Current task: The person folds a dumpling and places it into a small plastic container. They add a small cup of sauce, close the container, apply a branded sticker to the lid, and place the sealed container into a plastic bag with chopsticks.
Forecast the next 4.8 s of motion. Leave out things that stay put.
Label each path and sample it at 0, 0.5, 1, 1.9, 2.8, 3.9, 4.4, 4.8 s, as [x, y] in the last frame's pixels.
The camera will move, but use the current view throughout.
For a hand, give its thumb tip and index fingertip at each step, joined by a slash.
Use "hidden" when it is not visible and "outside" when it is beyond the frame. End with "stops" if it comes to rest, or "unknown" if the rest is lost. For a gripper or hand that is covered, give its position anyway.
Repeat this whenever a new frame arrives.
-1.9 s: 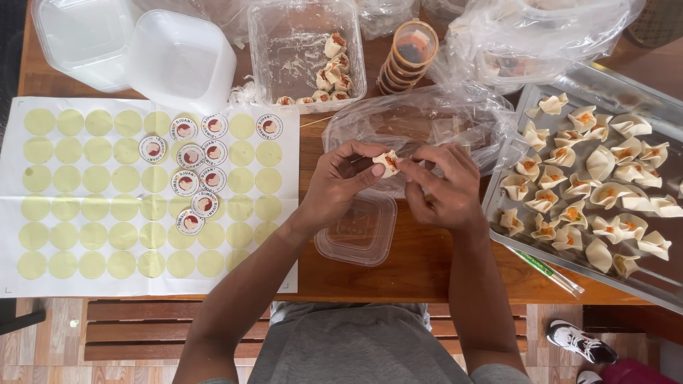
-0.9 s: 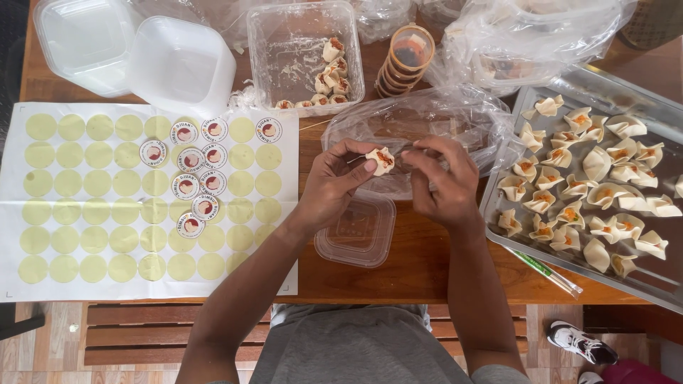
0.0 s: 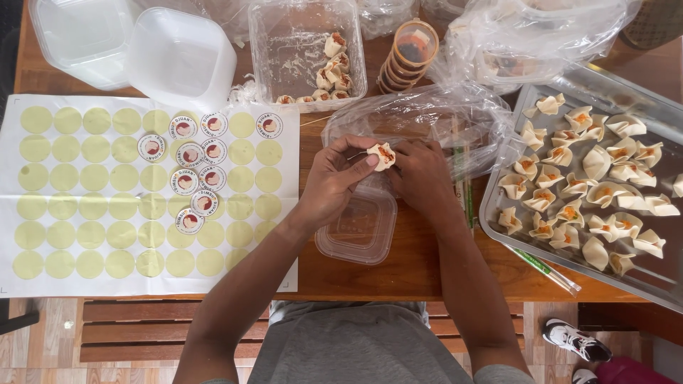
right hand: [382, 162]/[389, 166] [400, 163]/[394, 157] [384, 162]/[388, 163] [386, 161]/[388, 160] [381, 166]/[387, 158] [386, 166]/[386, 161] [396, 165]/[390, 159] [390, 166]/[385, 158]

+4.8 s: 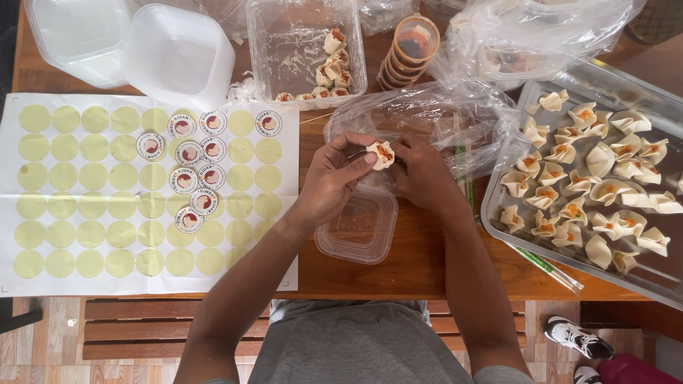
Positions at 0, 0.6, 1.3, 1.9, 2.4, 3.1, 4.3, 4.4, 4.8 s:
right hand: [390, 164]/[386, 156] [384, 170]/[388, 163] [384, 173]/[386, 157] [389, 163]/[388, 156] [393, 154]/[393, 155] [398, 162]/[393, 163] [405, 161]/[388, 157] [410, 161]/[391, 155] [388, 171]/[405, 163]

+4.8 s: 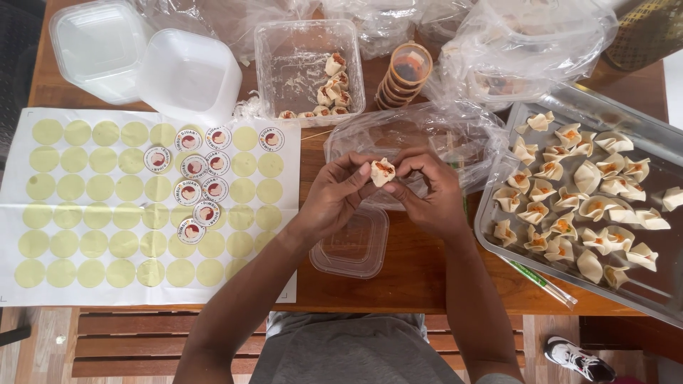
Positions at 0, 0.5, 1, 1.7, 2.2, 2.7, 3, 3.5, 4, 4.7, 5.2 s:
dumpling with orange filling: [382, 172] [383, 169] [387, 169] [392, 162] [385, 168] [389, 168] [382, 165] [385, 169] [410, 157] [399, 163] [339, 222]
left hand: [368, 165]/[376, 161] [372, 172]/[373, 153] [391, 187]/[382, 163] [367, 169]/[369, 140] [384, 182]/[379, 159] [390, 185]/[385, 165] [383, 180]/[371, 160] [386, 185]/[374, 162] [374, 170]/[369, 140] [370, 167]/[360, 140] [334, 141]/[331, 136]
right hand: [385, 183]/[402, 176] [399, 174]/[396, 166] [397, 172]/[403, 159] [401, 170]/[402, 153] [392, 174]/[391, 158] [398, 171]/[401, 163] [387, 173]/[391, 157] [381, 182]/[391, 160] [417, 158]/[422, 145] [402, 168]/[408, 137] [335, 232]/[336, 217]

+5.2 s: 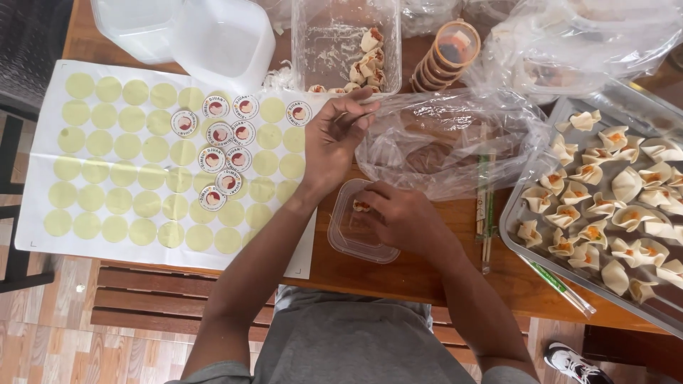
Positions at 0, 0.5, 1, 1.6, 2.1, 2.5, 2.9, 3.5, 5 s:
left hand: [366, 120]/[363, 114] [374, 128]/[368, 109] [382, 133]/[376, 108] [389, 135]/[384, 108] [349, 99]/[347, 137] [284, 65]/[292, 78] [295, 68]/[296, 75] [295, 69]/[296, 78] [332, 84]/[328, 83]
right hand: [356, 214]/[359, 198] [351, 214]/[350, 204] [354, 211]/[354, 204] [353, 210]/[353, 203] [407, 122]/[412, 121] [323, 65]/[325, 71] [290, 74]/[302, 80] [265, 57]/[297, 71] [361, 48]/[365, 20]

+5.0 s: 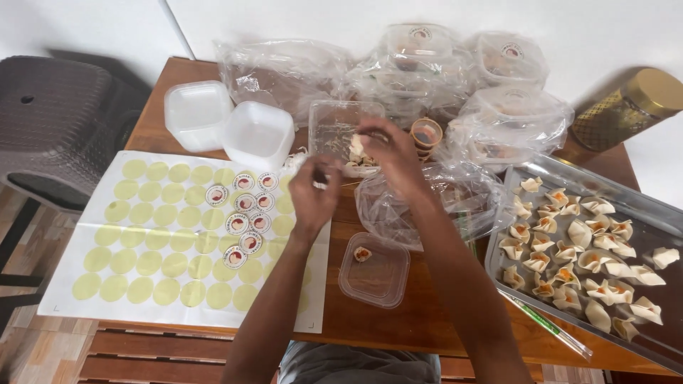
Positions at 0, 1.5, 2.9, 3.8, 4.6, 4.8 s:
dumpling with orange filling: [359, 144] [401, 194] stops
left hand: [339, 162]/[337, 161] [397, 199]/[397, 187] [399, 202]/[398, 191] stops
right hand: [360, 138]/[361, 122] [405, 203]/[409, 196] [401, 204]/[406, 196] [404, 203]/[403, 195] [403, 208]/[401, 197] [401, 208]/[400, 195]

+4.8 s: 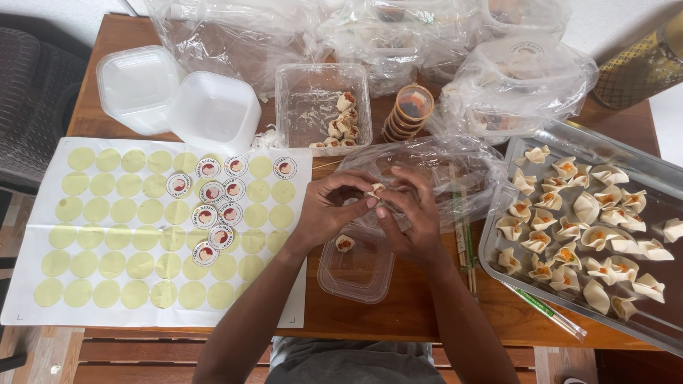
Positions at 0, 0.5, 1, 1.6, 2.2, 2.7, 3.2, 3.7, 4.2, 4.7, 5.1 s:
left hand: [379, 203]/[374, 189] [371, 195]/[372, 180] [365, 189]/[370, 172] [374, 201]/[370, 176] [374, 203]/[371, 175] [377, 203]/[372, 182] [378, 203]/[374, 180] [377, 206]/[376, 182] stops
right hand: [380, 204]/[378, 190] [384, 197]/[399, 185] [393, 194]/[397, 181] [396, 191]/[397, 184] [397, 192]/[399, 184] [391, 193]/[394, 186] [386, 194]/[388, 188] [379, 199]/[387, 189] [382, 196]/[386, 188] [383, 198]/[386, 188] [385, 196]/[390, 192]

